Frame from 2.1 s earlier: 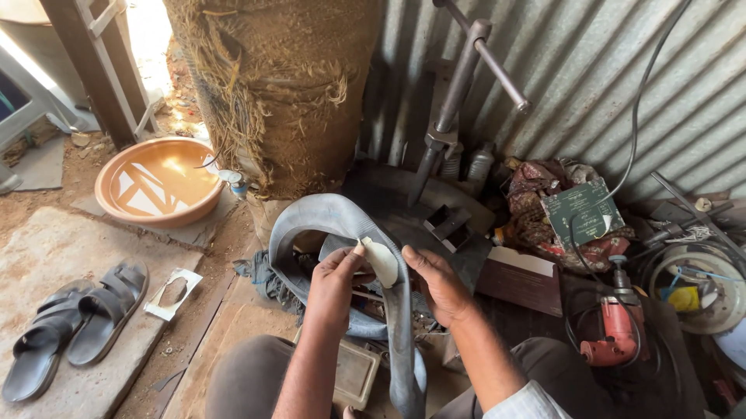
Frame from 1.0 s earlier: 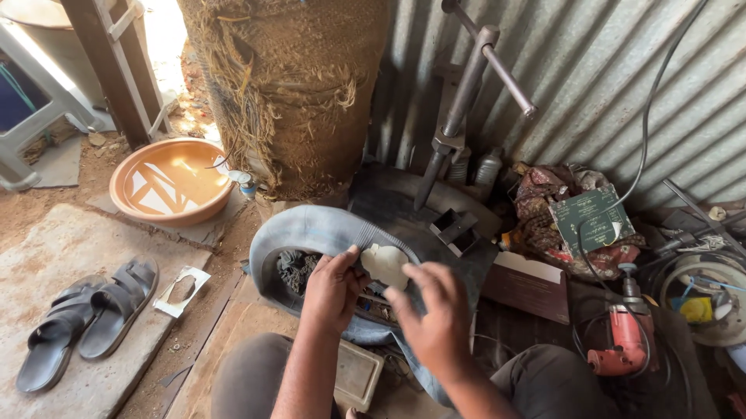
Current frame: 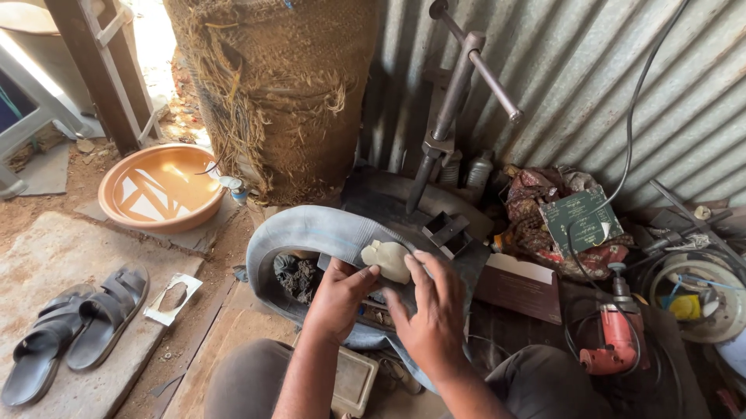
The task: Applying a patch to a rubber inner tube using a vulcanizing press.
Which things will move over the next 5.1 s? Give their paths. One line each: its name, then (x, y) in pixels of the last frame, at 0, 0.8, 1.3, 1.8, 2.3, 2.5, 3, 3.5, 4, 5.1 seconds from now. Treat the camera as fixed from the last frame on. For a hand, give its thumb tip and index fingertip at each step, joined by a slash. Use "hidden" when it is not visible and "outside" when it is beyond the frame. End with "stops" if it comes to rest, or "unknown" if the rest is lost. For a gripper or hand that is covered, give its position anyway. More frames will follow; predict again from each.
left hand: (375, 267)/(370, 243) (374, 265)/(372, 249) (378, 267)/(379, 251) (378, 263)/(371, 241) (380, 263)/(373, 248) (376, 258)/(370, 246) (367, 256)/(363, 250) (378, 262)/(377, 250) (385, 269)/(372, 247) (390, 271)/(381, 252)
right hand: (386, 292)/(410, 255) (389, 284)/(410, 253) (396, 279)/(402, 267) (392, 285)/(410, 260) (397, 278)/(407, 277) (387, 291)/(402, 269) (387, 294)/(401, 269) (398, 283)/(405, 278) (401, 282)/(410, 270) (411, 274)/(415, 271)

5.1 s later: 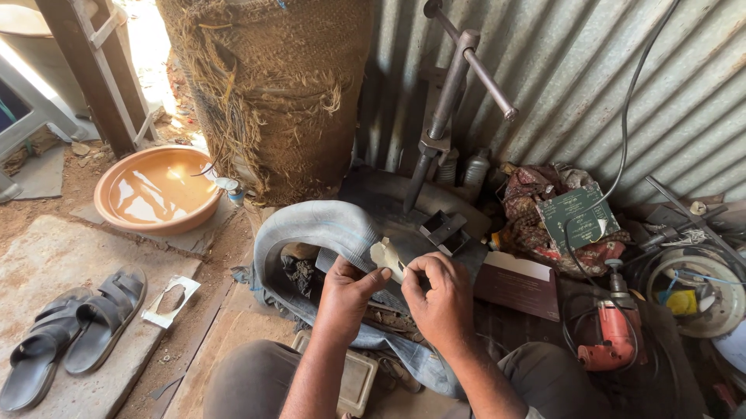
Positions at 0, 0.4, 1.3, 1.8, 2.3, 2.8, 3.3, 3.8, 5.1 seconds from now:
left hand: (387, 271)/(378, 251) (385, 268)/(375, 249) (385, 270)/(377, 249) (385, 271)/(376, 248) (385, 271)/(377, 248) (384, 272)/(376, 248) (383, 271)/(375, 245) (380, 271)/(373, 244) (370, 266)/(368, 245)

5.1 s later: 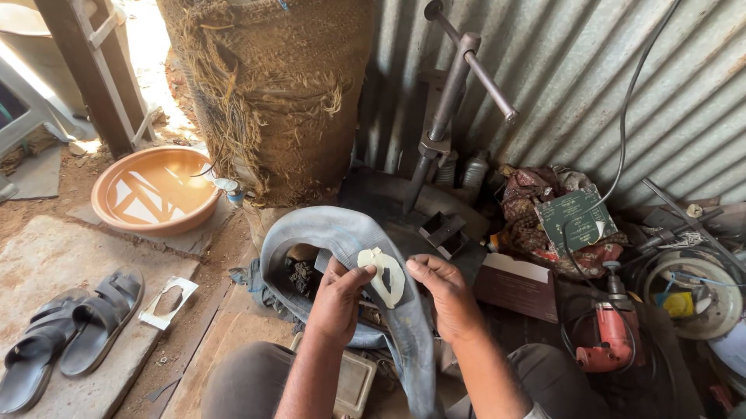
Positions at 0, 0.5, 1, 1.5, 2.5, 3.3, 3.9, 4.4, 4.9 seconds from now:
grey rubber inner tube with patch: (359, 241) (336, 245) (323, 254) (330, 252) (324, 255) (322, 253) (323, 248) (320, 247) (327, 243)
dark metal press block: (444, 234) (444, 234) (445, 229) (417, 235) (408, 223) (408, 223) (408, 223) (406, 211) (397, 216)
black rubber mat: (408, 235) (408, 235) (408, 235) (408, 235) (409, 257) (408, 245) (406, 227) stops
left hand: (368, 267)/(366, 247) (334, 249)/(329, 250) (295, 243)/(304, 238) (299, 240)/(311, 236) (298, 245)/(306, 244) (297, 243)/(304, 238) (299, 243)/(306, 239) (296, 242)/(307, 238) (306, 238)/(315, 237)
right hand: (414, 264)/(406, 266) (431, 272)/(431, 267) (437, 254)/(466, 230) (412, 264)/(437, 233) (408, 266)/(439, 227) (473, 265)/(472, 266) (458, 253)/(476, 247) (411, 232)/(426, 202) (401, 245)/(413, 213)

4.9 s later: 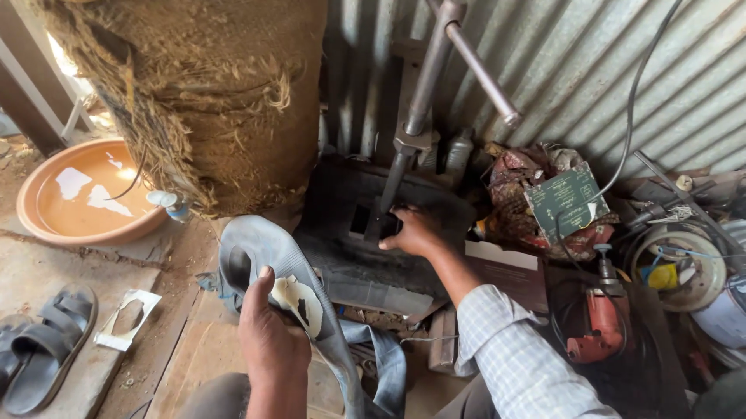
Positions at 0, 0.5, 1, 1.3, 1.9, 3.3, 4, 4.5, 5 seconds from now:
grey rubber inner tube with patch: (291, 272) (290, 283) (302, 279) (294, 275) (334, 266) (337, 264) (337, 259) (328, 256) (329, 258)
dark metal press block: (373, 223) (388, 222) (385, 226) stops
press screw with T-handle: (450, 20) (450, 20) (450, 20) (450, 20) (415, 61) (433, 43) (422, 73) (421, 42) (423, 49)
left hand: (264, 271)/(276, 267) (259, 282)/(271, 273) (271, 276)/(281, 272) (266, 276)/(277, 272) (319, 276)/(311, 274) (322, 271)/(328, 264) (318, 269)/(323, 257) (309, 268)/(317, 262) (312, 269)/(318, 264)
right hand: (383, 247)/(393, 208) (396, 242)/(406, 202) (394, 246)/(400, 206) (413, 220)/(432, 185) outside outside (349, 5)/(385, 12) (391, 32)/(446, 14) (406, 23)/(420, 22)

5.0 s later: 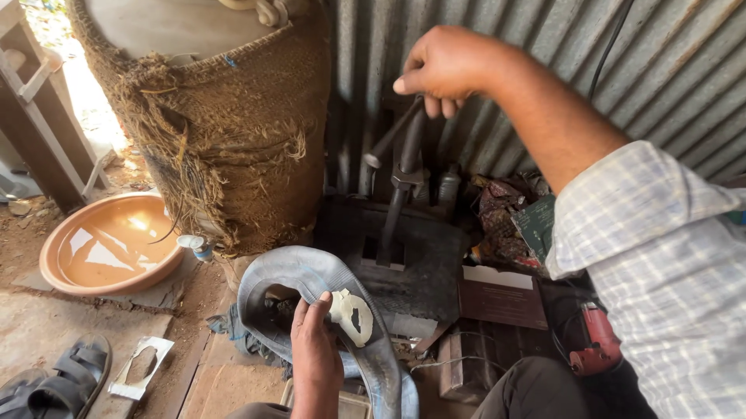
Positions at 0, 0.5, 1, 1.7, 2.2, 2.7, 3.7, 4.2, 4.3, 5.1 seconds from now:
grey rubber inner tube with patch: (339, 285) (341, 287) (339, 287) (337, 285) (332, 285) (347, 284) (325, 280) (329, 281) (330, 281) (336, 282)
press screw with T-handle: (417, 105) (423, 105) (418, 106) (430, 99) (428, 98) (417, 143) (417, 107) (401, 91) stops
left hand: (325, 296)/(329, 291) (324, 297)/(330, 291) (321, 297)/(326, 294) (319, 294)/(325, 287) (316, 296)/(321, 289) (331, 291)/(335, 288) (309, 291)/(310, 289) unknown
right hand: (403, 87)/(414, 85) (412, 104)/(447, 92) (413, 109)/(438, 96) (436, 86)/(482, 115) (368, 62)/(392, 39) (362, 107)/(396, 89) (411, 112)/(449, 99) (537, 289)/(547, 269) (577, 323)/(583, 313) (582, 343)/(598, 349)

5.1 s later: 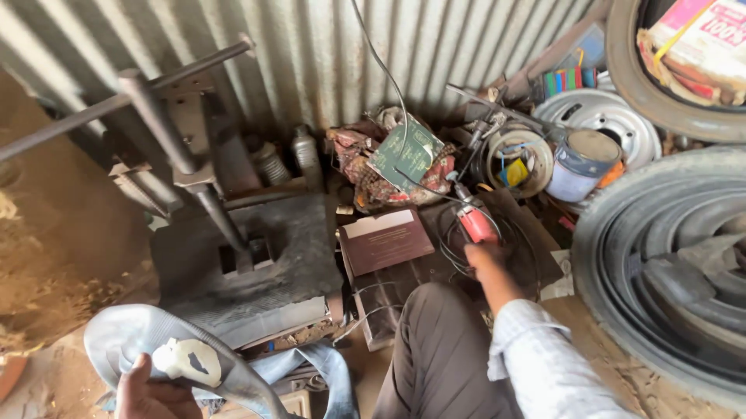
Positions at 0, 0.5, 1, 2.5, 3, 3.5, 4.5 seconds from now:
grey rubber inner tube with patch: (175, 340) (145, 376) (139, 374) hidden hidden hidden (122, 410)
red electric drill: (477, 225) (430, 273) (312, 235) (284, 261) stops
coiled black power cord: (495, 244) (495, 244) (495, 244) (495, 244) (463, 235) (541, 230) outside
left hand: (139, 359)/(172, 349) (103, 400)/(118, 385) (98, 404)/(119, 387) unknown
right hand: (466, 247)/(481, 243) (464, 286)/(466, 281) (340, 260)/(343, 263) (482, 234)/(519, 239) (480, 250)/(503, 239) (530, 142)/(531, 144) (13, 183)/(32, 154)

